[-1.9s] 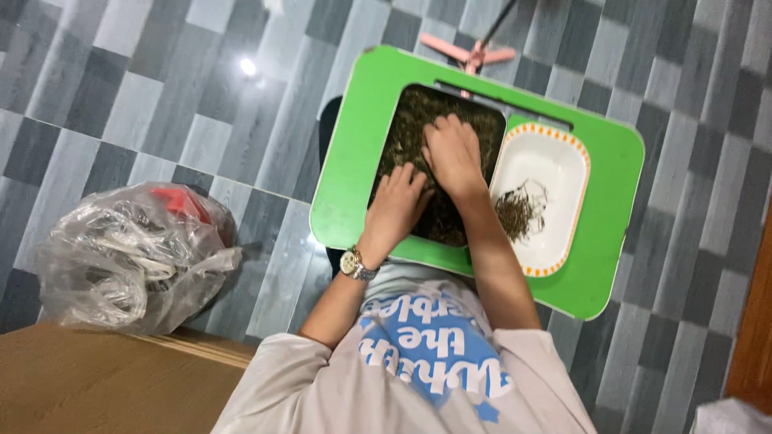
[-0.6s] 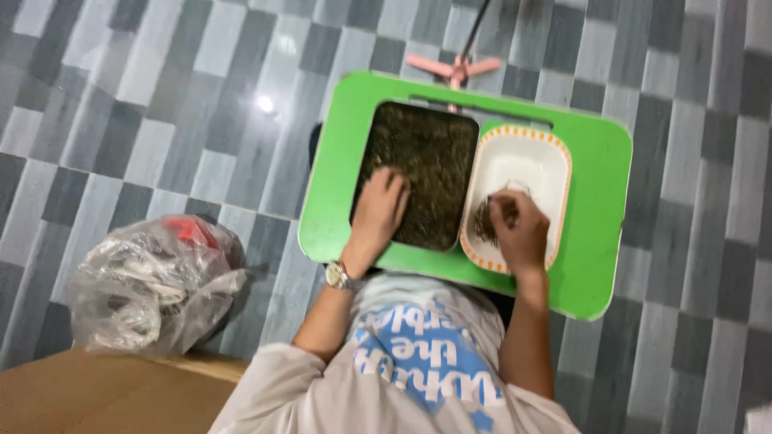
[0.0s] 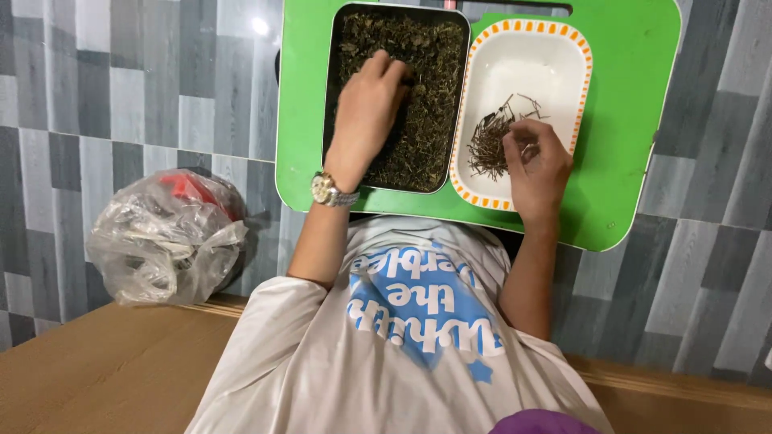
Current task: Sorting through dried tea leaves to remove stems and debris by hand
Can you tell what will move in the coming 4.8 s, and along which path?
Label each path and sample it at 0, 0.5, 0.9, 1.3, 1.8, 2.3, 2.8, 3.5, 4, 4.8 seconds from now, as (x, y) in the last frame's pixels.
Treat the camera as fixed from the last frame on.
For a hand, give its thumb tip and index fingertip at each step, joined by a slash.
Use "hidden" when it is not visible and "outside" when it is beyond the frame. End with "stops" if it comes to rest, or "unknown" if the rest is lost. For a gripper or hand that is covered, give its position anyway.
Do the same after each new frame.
left hand: (402, 85)/(401, 74) (409, 85)/(420, 70) (411, 100)/(398, 106) (436, 151)/(431, 156) (424, 147)/(416, 159) (397, 127)/(394, 108) (400, 120)/(389, 123) (400, 133)/(400, 109) (400, 122)/(395, 118) (405, 131)/(407, 99)
right hand: (509, 136)/(513, 127) (511, 142)/(510, 135) (502, 150)/(504, 138) (454, 161)/(461, 151) (451, 155)/(453, 152) (478, 151)/(486, 158) stops

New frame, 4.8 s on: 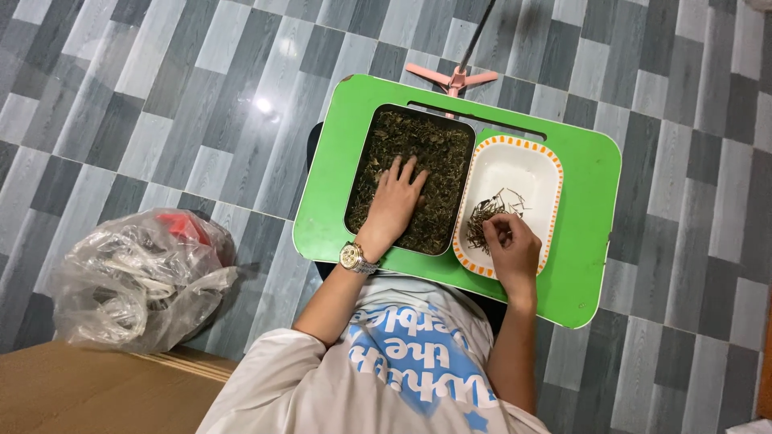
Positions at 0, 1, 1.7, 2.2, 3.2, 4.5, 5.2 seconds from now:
left hand: (421, 199)/(425, 175) (402, 198)/(413, 183) (410, 197)/(417, 181) (413, 192)/(419, 181) (417, 189)/(416, 192) (475, 227)/(485, 228) (475, 229)/(488, 227)

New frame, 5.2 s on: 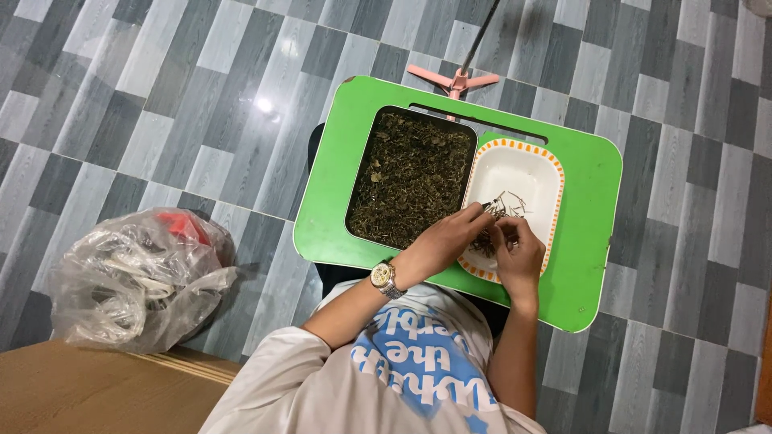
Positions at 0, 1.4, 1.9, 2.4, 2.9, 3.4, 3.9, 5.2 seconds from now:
left hand: (474, 230)/(487, 229) (483, 229)/(485, 225) (483, 228)/(485, 225) (481, 229)/(484, 225) (478, 230)/(486, 226) (477, 232)/(487, 223) (423, 209)/(423, 173) (410, 207)/(407, 205)

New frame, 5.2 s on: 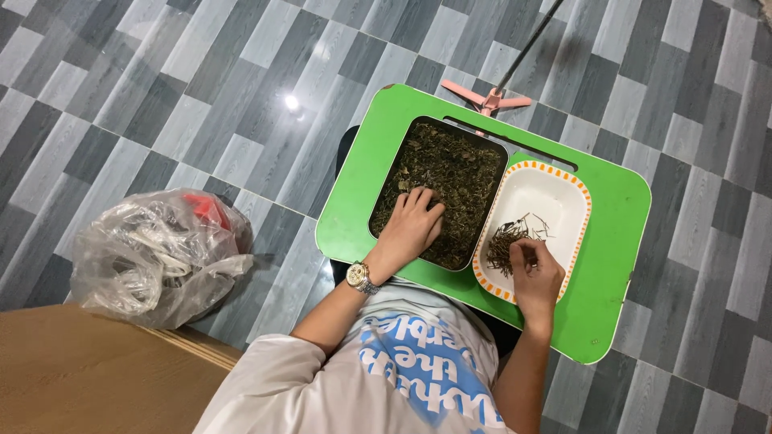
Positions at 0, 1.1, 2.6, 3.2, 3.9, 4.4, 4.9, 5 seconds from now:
left hand: (439, 219)/(436, 216) (443, 226)/(437, 222) (436, 217)/(431, 207) (435, 217)/(432, 187) (430, 215)/(435, 198) (429, 215)/(433, 198) (430, 219)/(425, 210) (430, 219)/(425, 212)
right hand: (512, 246)/(514, 247) (511, 246)/(512, 250) (446, 214)/(444, 191) (441, 215)/(439, 186) (439, 211)/(439, 204) (441, 209)/(443, 194) (439, 213)/(442, 205) (439, 213)/(441, 206)

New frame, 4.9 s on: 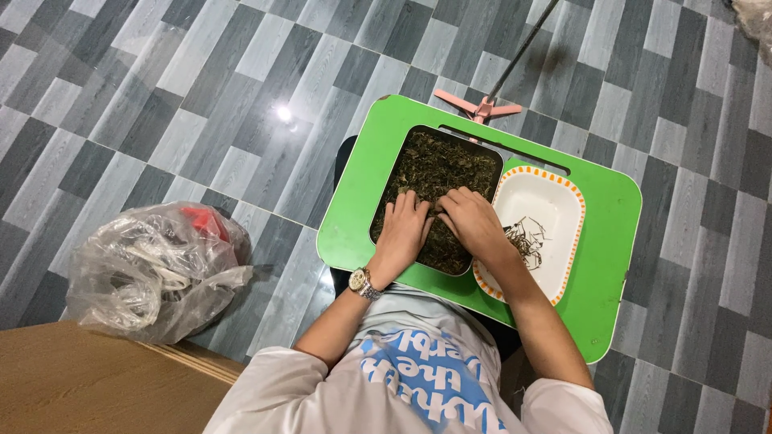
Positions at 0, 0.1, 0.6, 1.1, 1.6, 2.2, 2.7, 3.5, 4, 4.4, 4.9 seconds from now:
right hand: (440, 218)/(442, 209) (440, 217)/(442, 210) (440, 221)/(442, 209) (439, 220)/(441, 206) (438, 217)/(440, 214) (448, 223)/(455, 220) (451, 229)/(455, 217) (453, 207)/(454, 200) (445, 192)/(454, 198) (443, 199)/(448, 200) (462, 203)/(467, 206)

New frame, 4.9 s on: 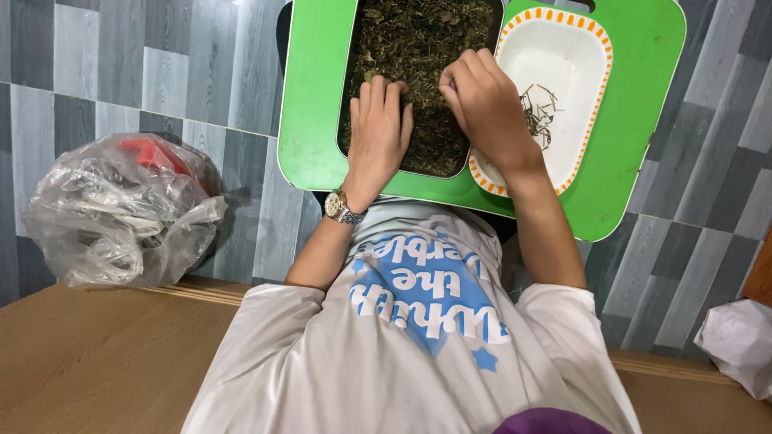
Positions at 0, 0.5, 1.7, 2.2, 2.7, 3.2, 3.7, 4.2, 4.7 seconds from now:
thin dried tea stem: hidden hidden hidden hidden hidden (498, 136) (522, 141) stops
left hand: (409, 106)/(405, 92) (423, 105)/(414, 103) (410, 105)/(414, 98) (418, 114)/(408, 109) (430, 110)/(423, 110) (487, 139)/(491, 133) (522, 152)/(518, 146) (528, 145)/(523, 145) (523, 144)/(518, 144)
right hand: (442, 81)/(448, 85) (440, 109)/(449, 113) (518, 139)/(526, 145) (520, 138)/(527, 144) (519, 136)/(525, 142) (508, 146)/(520, 147) (521, 142)/(525, 143) (528, 140)/(529, 135) (522, 143)/(526, 135)

